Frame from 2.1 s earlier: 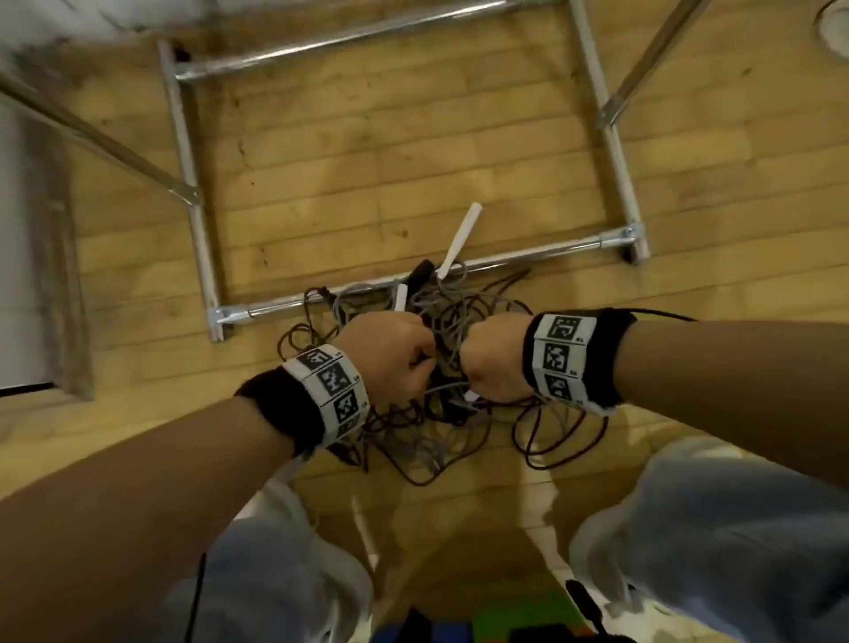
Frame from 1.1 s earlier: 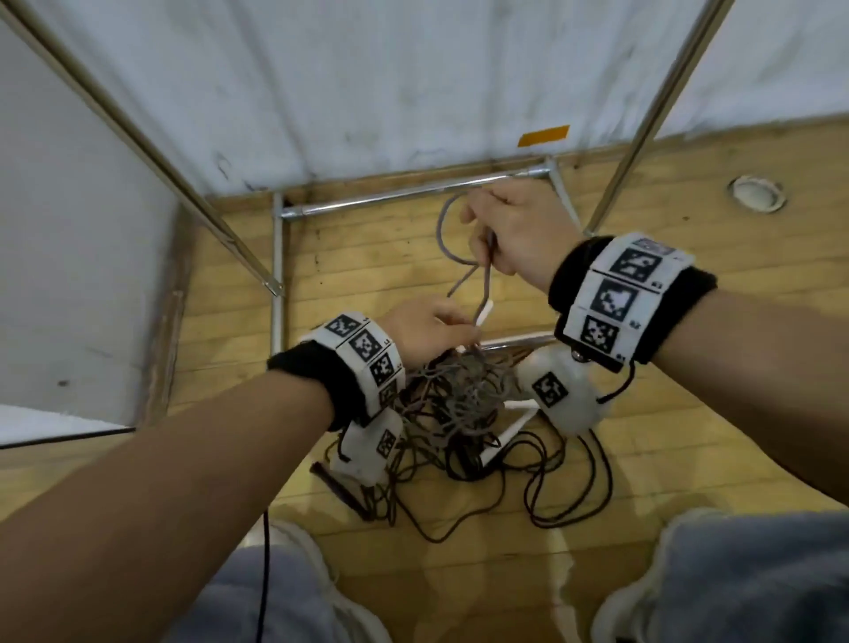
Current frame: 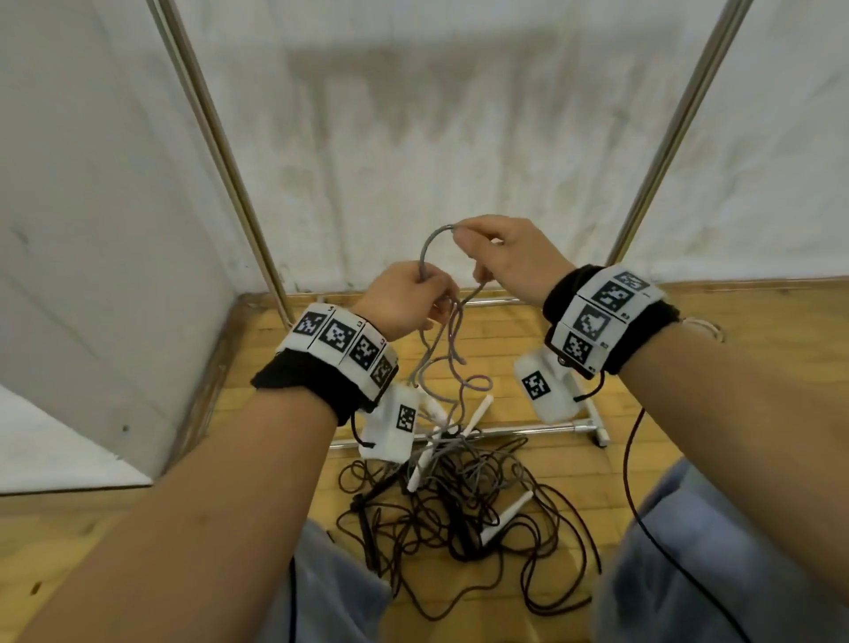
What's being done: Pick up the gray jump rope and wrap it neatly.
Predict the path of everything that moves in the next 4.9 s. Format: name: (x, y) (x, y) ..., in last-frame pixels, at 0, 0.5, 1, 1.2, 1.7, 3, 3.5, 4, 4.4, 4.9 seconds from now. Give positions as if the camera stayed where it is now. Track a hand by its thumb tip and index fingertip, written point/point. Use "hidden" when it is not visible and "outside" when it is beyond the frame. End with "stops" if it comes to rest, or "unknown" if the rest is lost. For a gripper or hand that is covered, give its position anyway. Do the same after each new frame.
gray jump rope with white handles: (451, 308) (449, 285) (494, 282) (505, 302) (512, 266) (487, 257) (481, 279) (476, 300) (470, 293) (467, 332)
left hand: (446, 277)/(457, 294) (401, 246)/(418, 264) (412, 327)/(403, 341) (460, 329)/(448, 288) (474, 287)/(452, 310) (386, 228)/(376, 267) (390, 227)/(391, 251) (463, 276)/(463, 292) (454, 322)/(459, 338) (472, 285)/(457, 309)
right hand: (454, 229)/(448, 235) (475, 289)/(490, 320) (563, 217)/(564, 251) (528, 228)/(535, 262) (569, 210)/(572, 247) (584, 222)/(586, 250) (558, 263)/(560, 265) (485, 271)/(495, 294) (528, 246)/(524, 242) (454, 341)/(458, 356)

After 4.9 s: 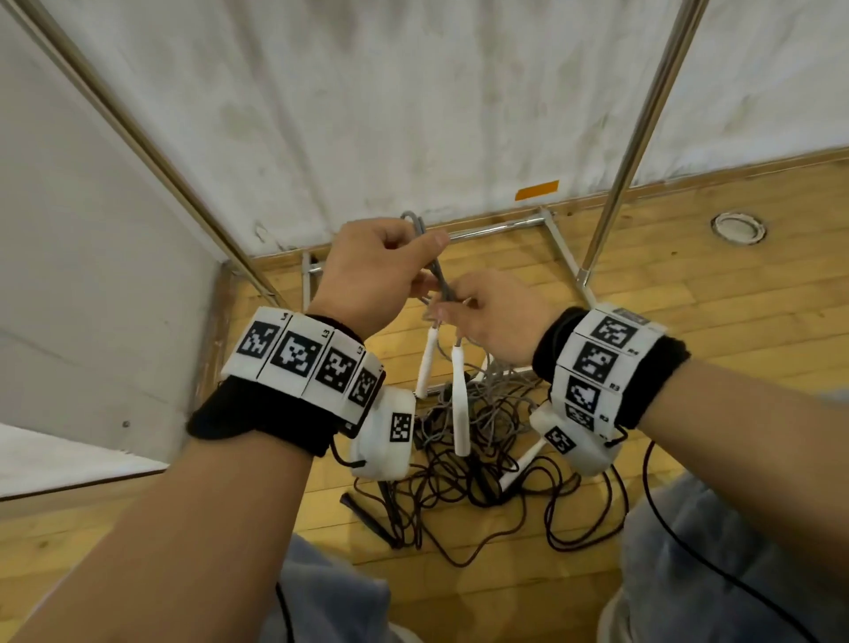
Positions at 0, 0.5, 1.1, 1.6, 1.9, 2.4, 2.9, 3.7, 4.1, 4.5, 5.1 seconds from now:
gray jump rope with white handles: (443, 292) (462, 271) (482, 246) (452, 282) (453, 282) (446, 276) (445, 259) (422, 167) (398, 167) (410, 191) (291, 164)
left hand: (440, 232)/(426, 265) (470, 303)/(474, 283) (490, 303)/(496, 304) (466, 276)/(474, 293) (470, 285)/(478, 302) (445, 299)/(442, 309) (422, 287)/(414, 292) (426, 188)/(430, 207) (409, 200)/(411, 211) (420, 217)/(427, 219) (320, 198)/(318, 195)
right hand: (429, 304)/(437, 321) (468, 210)/(465, 235) (535, 107)/(513, 143) (485, 278)/(453, 268) (482, 228)/(473, 238) (466, 243)/(457, 253) (494, 215)/(478, 225) (469, 208)/(460, 235) (463, 244)/(452, 248) (424, 314)/(421, 324) (439, 284)/(453, 320)

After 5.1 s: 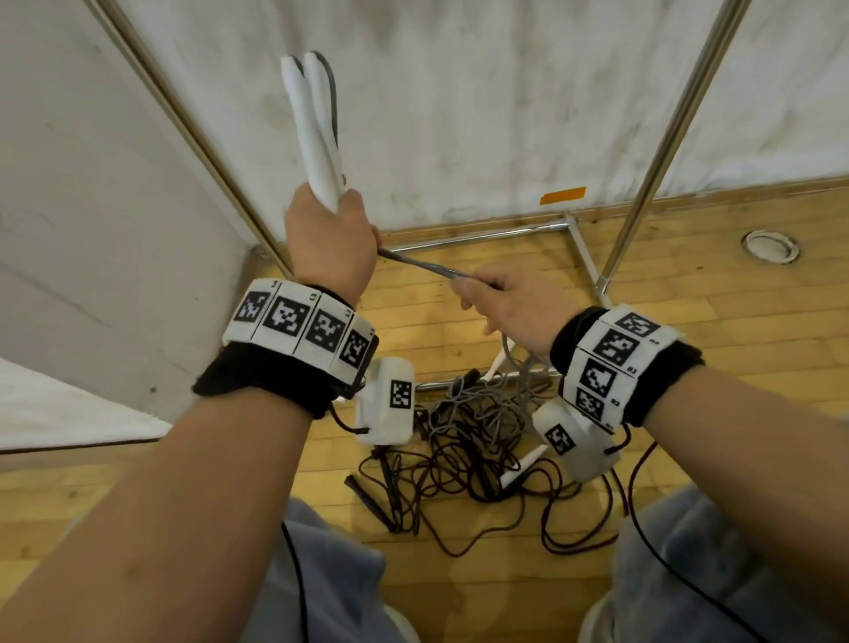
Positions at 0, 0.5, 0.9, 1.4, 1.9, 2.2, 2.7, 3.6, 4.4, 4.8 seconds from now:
gray jump rope with white handles: (322, 152) (437, 221) (465, 262) (496, 252) (434, 175) (438, 177) (420, 166) (466, 238) (505, 248) (464, 191)
left hand: (347, 186)/(345, 184) (444, 229)/(417, 282) (443, 301)/(446, 282) (459, 293)/(476, 296) (431, 195)/(423, 201) (435, 194)/(415, 207) (412, 186)/(386, 200) (444, 279)/(426, 262) (470, 286)/(461, 264) (454, 233)/(427, 209)
right hand: (451, 275)/(462, 309) (470, 200)/(468, 222) (457, 217)/(493, 229) (521, 209)/(538, 237) (452, 248)/(462, 276) (442, 262)/(448, 295) (433, 273)/(444, 293) (429, 291)/(459, 321) (523, 207)/(515, 244) (449, 243)/(478, 299)

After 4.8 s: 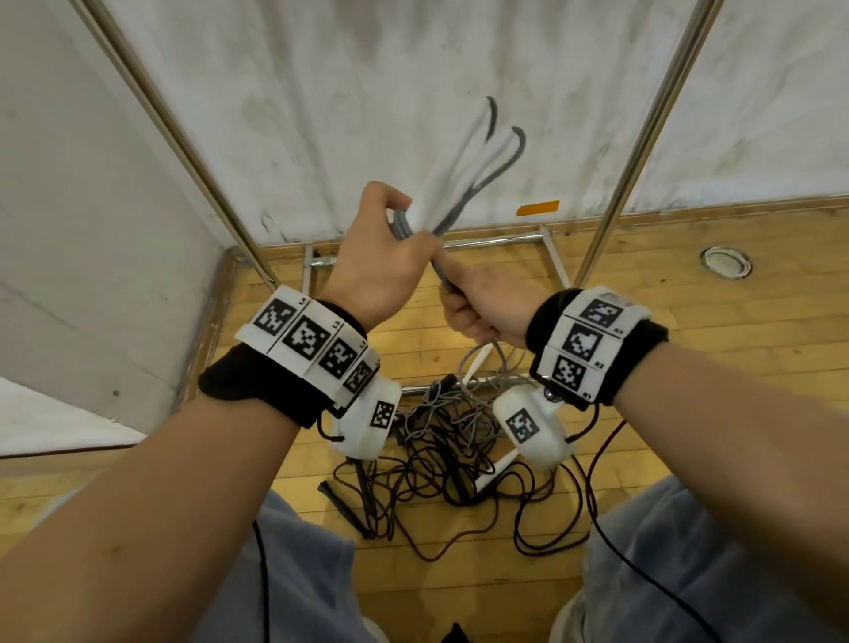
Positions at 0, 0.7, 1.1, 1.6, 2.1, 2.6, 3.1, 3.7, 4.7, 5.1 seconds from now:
gray jump rope with white handles: (444, 196) (432, 194) (425, 229) (438, 252) (435, 277) (469, 273) (495, 246) (469, 158) (407, 173) (412, 234)
left hand: (435, 236)/(408, 212) (429, 204)/(394, 220) (416, 243)/(395, 251) (438, 277)/(413, 274) (408, 292)/(401, 280) (439, 296)/(435, 287) (478, 264)/(465, 253) (451, 180)/(430, 187) (400, 194)/(378, 177) (398, 255)/(374, 241)
right hand: (429, 246)/(456, 301) (441, 264)/(457, 305) (428, 263)/(452, 303) (449, 237)/(443, 278) (448, 283)/(464, 300) (476, 228)/(517, 245) (492, 255)/(502, 275) (460, 224)/(456, 245) (441, 234)/(449, 270) (438, 270)/(463, 293)

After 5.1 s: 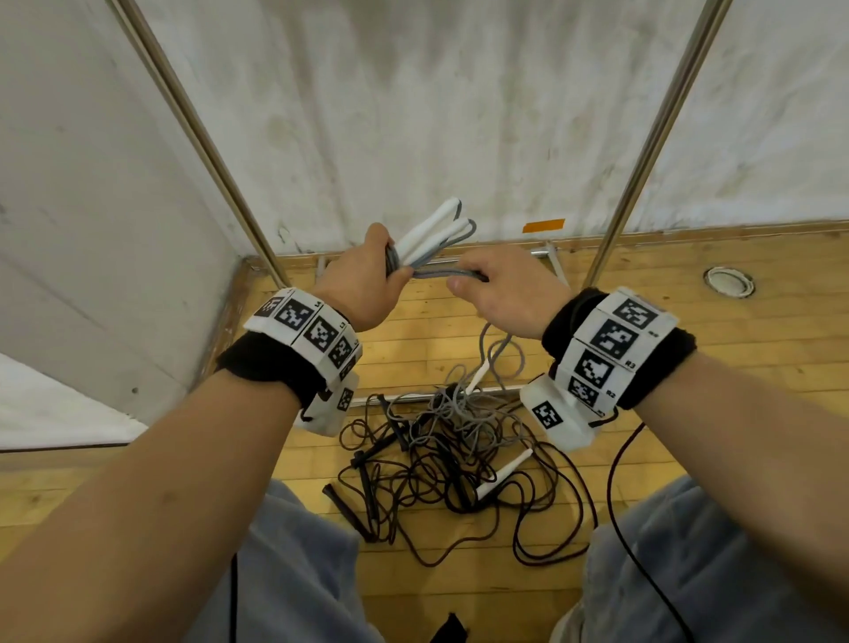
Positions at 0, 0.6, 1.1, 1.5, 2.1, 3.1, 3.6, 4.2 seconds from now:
gray jump rope with white handles: (422, 244) (490, 310) (499, 266) (465, 204) (455, 192) (438, 260) (489, 302) (510, 273)
left hand: (408, 264)/(387, 251) (493, 328)/(474, 315) (482, 285)/(467, 285) (449, 219)/(433, 216) (445, 207)/(432, 206) (422, 275)/(412, 261) (498, 322)/(471, 315) (510, 296)/(491, 286)
right hand: (445, 277)/(468, 298) (483, 244)/(514, 264) (497, 234)/(506, 255) (463, 247)/(457, 256) (431, 269)/(423, 291) (451, 269)/(473, 283) (478, 237)/(494, 254) (497, 228)/(511, 263)

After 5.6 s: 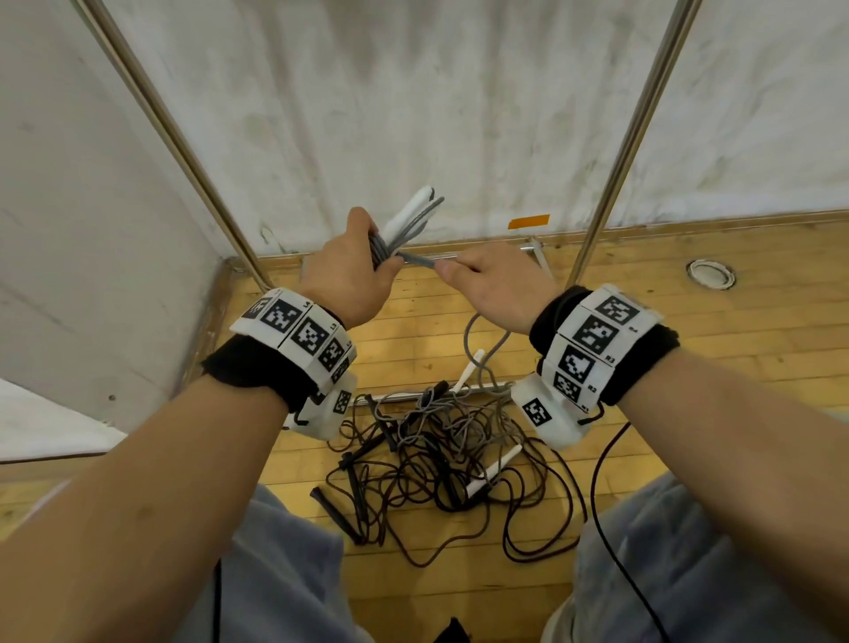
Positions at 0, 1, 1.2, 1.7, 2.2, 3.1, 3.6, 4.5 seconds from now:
gray jump rope with white handles: (398, 233) (478, 312) (476, 281) (432, 217) (442, 220) (410, 255) (438, 299) (448, 208)
left hand: (399, 253)/(371, 236) (472, 324)/(452, 320) (480, 297)/(467, 295) (431, 218)/(422, 223) (445, 220)/(433, 234) (412, 268)/(401, 248) (438, 316)/(432, 299) (452, 199)/(450, 222)
right hand: (436, 257)/(476, 289) (474, 240)/(506, 268) (478, 258)/(501, 272) (441, 237)/(460, 296) (456, 265)/(459, 289) (431, 290)/(459, 317) (445, 257)/(468, 289) (474, 210)/(466, 239)

